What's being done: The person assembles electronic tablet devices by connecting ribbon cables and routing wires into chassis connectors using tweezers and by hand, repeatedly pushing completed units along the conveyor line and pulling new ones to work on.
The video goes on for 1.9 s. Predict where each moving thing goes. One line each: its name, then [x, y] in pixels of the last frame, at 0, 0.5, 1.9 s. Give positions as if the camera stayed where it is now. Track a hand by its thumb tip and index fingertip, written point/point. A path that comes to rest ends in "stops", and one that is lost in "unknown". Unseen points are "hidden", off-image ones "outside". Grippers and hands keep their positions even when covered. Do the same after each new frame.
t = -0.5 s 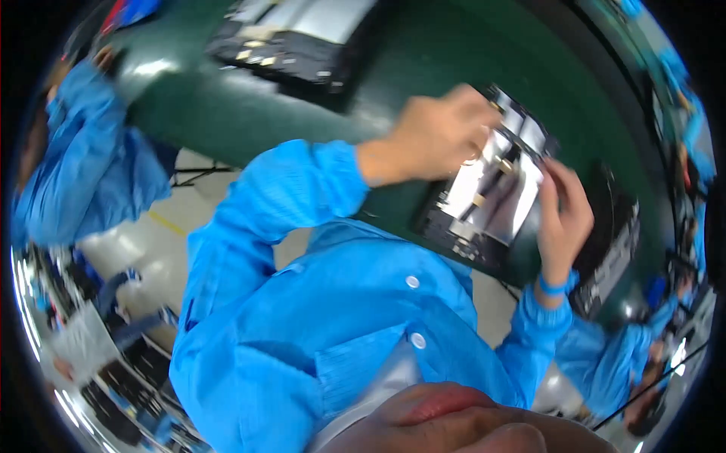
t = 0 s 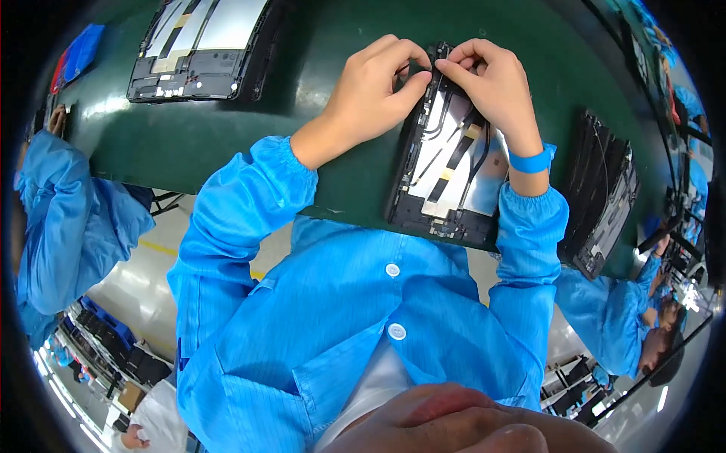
thin black tweezers: [403, 72] [391, 93] hidden
left hand: [421, 74]/[425, 59] [412, 114]/[419, 78] [416, 60]/[420, 55]
right hand: [442, 63]/[453, 59] [447, 56]/[460, 63] [458, 60]/[463, 62]

